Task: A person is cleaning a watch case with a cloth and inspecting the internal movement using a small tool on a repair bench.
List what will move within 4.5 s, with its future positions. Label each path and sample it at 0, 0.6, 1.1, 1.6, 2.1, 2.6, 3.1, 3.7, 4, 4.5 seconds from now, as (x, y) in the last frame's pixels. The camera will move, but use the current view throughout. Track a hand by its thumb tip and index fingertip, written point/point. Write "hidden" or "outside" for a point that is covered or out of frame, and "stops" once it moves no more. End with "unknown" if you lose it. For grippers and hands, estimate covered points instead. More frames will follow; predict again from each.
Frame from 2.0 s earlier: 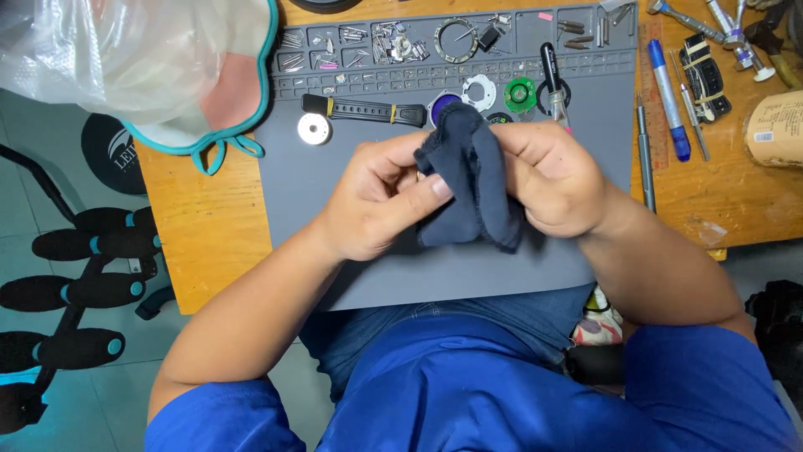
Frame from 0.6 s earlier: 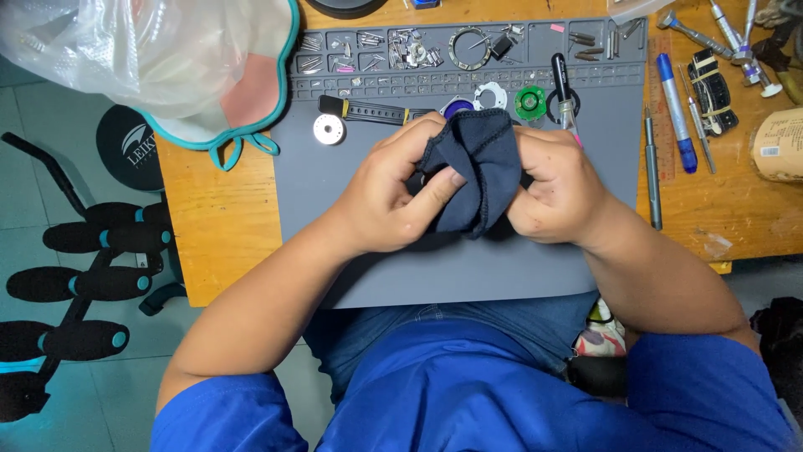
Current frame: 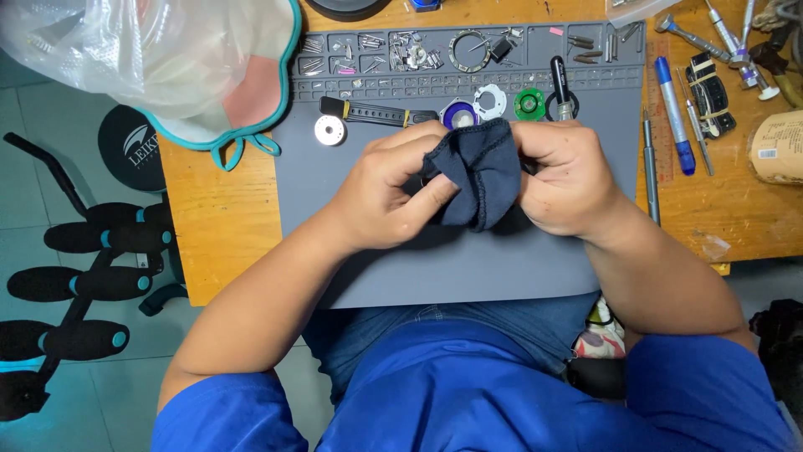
dark navy cleaning cloth: (477, 172) (478, 163) (471, 161) (467, 159) (486, 195) (487, 192) (489, 196) (486, 196) (483, 191) (463, 174)
left hand: (460, 162)/(456, 184) (456, 153)/(444, 174) (455, 154)/(442, 170) (457, 156)/(450, 175) (474, 194)/(461, 193) (482, 198)/(465, 193) (475, 193)/(455, 196) (475, 195)/(447, 197) (467, 184)/(446, 184) (455, 162)/(446, 184)
right hand: (469, 160)/(496, 184) (477, 143)/(499, 169) (475, 150)/(503, 173) (477, 146)/(504, 174) (470, 177)/(479, 175) (468, 193)/(462, 171) (470, 196)/(461, 185) (471, 209)/(451, 171) (462, 188)/(455, 169) (463, 160)/(476, 175)

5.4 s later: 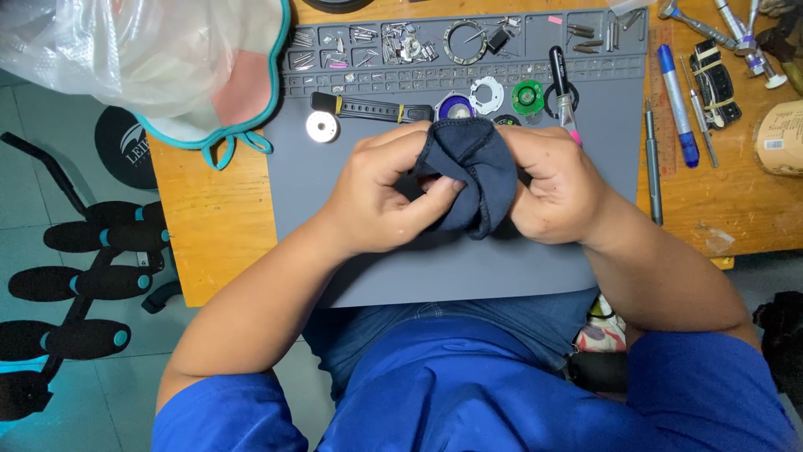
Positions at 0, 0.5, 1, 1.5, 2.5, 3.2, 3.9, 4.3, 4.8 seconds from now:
dark navy cleaning cloth: (468, 173) (456, 147) (475, 138) (507, 129) (719, 95) (707, 73) stops
pink-bristled brush with black handle: (563, 95) (563, 95) (563, 95) (563, 95) (563, 95) (595, 74) (521, 87) (535, 101) (535, 99)
clear round watch crystal: hidden hidden hidden hidden (437, 127) (441, 110) (445, 104) (449, 118) (454, 120)
left hand: (455, 165)/(451, 180) (409, 143)/(409, 89) (469, 192)/(479, 162) (467, 202)/(488, 166) (425, 126)/(413, 135) (442, 123)/(416, 64) (448, 120)/(421, 55) (454, 131)/(427, 62) (457, 140)/(436, 68)
right hand: (472, 151)/(473, 181) (512, 155)/(497, 158) (503, 154)/(479, 155) (482, 175)/(463, 156) (682, 56)/(690, 68) (591, 97)/(606, 46) (480, 89)/(493, 83) (492, 109)/(508, 94) (498, 99)/(510, 91)

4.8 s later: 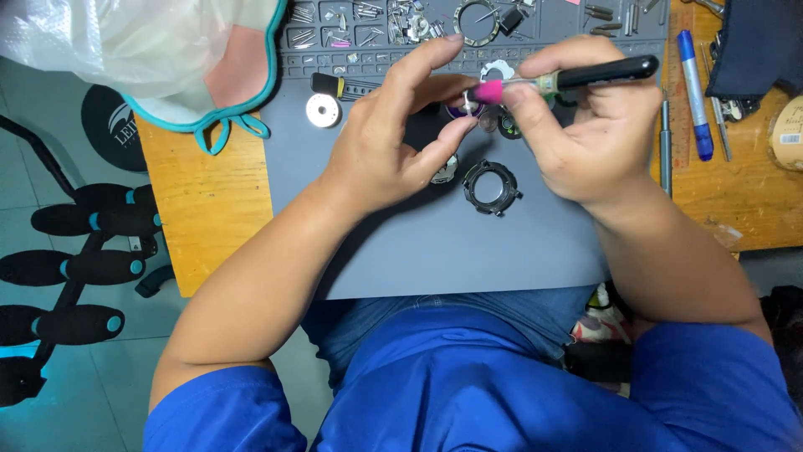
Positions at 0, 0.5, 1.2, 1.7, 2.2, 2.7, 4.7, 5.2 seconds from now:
pink-bristled brush with black handle: (562, 80) (554, 88) (575, 83) (560, 98) (573, 95) (526, 148) hidden hidden
left hand: (470, 124)/(452, 44) (471, 127)/(439, 45) (473, 132)/(446, 59) (470, 137)/(416, 50) (480, 134)/(440, 48) (450, 109)/(450, 47) (452, 118)/(468, 112) (454, 122)/(468, 115)
right hand: (516, 80)/(529, 72) (504, 96)/(518, 83) (519, 89)/(536, 79) (501, 105)/(521, 92) (514, 88)/(534, 84) (474, 129)/(489, 129) unknown

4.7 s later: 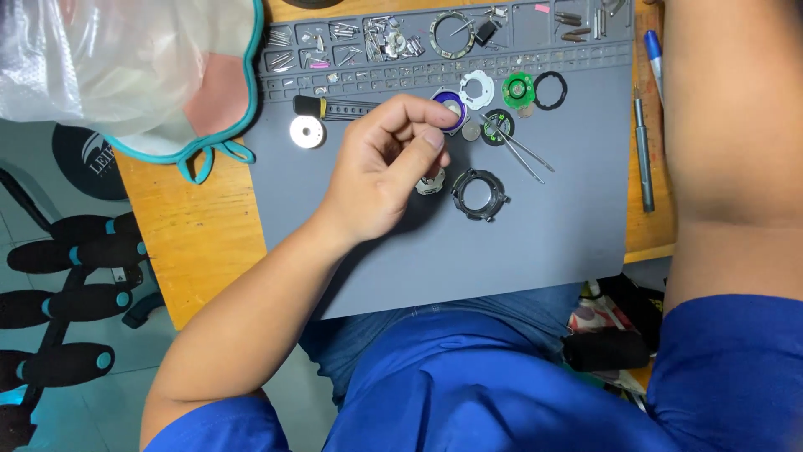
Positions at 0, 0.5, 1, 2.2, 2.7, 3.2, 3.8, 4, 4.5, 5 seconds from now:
pink-bristled brush with black handle: hidden hidden hidden (521, 135) (524, 123) (526, 114) (560, 111) (554, 114) (554, 101) (542, 135)
clear round watch crystal: hidden hidden (438, 105) (457, 133) (438, 107) (446, 113) (450, 131) (454, 131) (466, 135) (457, 131)
left hand: (435, 132)/(450, 124) (437, 135)/(450, 127) (437, 128)/(435, 89) (455, 153)/(455, 137) (429, 114)/(445, 96) (442, 128)/(451, 104) (454, 147)/(451, 112) (457, 148)/(452, 115) (464, 155)/(460, 123) (453, 145)/(457, 113)

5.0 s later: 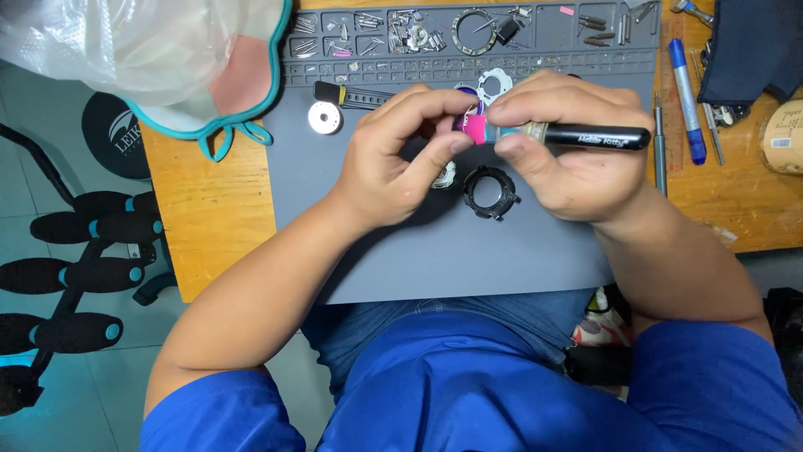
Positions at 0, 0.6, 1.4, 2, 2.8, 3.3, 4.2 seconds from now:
pink-bristled brush with black handle: (552, 133) (569, 115) (556, 119) (546, 122) stops
clear round watch crystal: (467, 122) (464, 117) (395, 159) (398, 147) (406, 151) (420, 159) (420, 158)
left hand: (462, 135)/(468, 104) (457, 131)/(464, 99) (397, 167)/(394, 151) (403, 156)/(397, 137) (410, 161)/(404, 138) (418, 171)/(417, 142) (420, 172)/(419, 140)
right hand: (503, 126)/(501, 112) (533, 122)/(517, 110) (499, 156)/(513, 110) (429, 174)/(424, 130) (428, 174)/(419, 143) (433, 176)/(447, 140) (434, 174)/(452, 159)

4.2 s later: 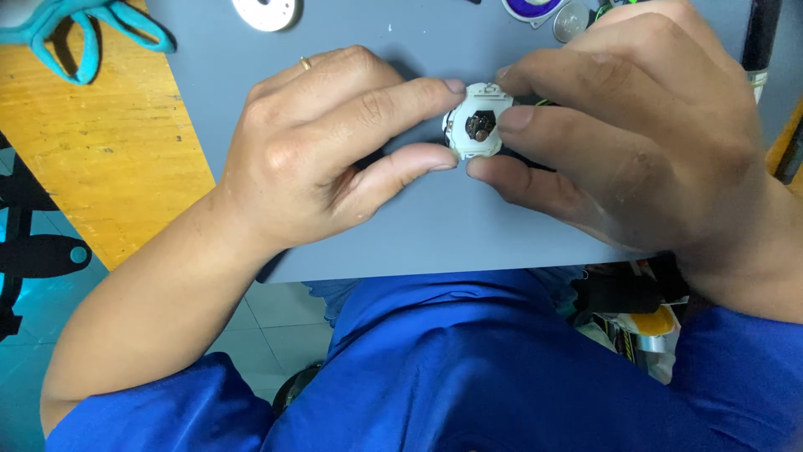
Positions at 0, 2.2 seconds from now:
left hand: (450, 156)/(451, 87) (422, 173)/(448, 126)

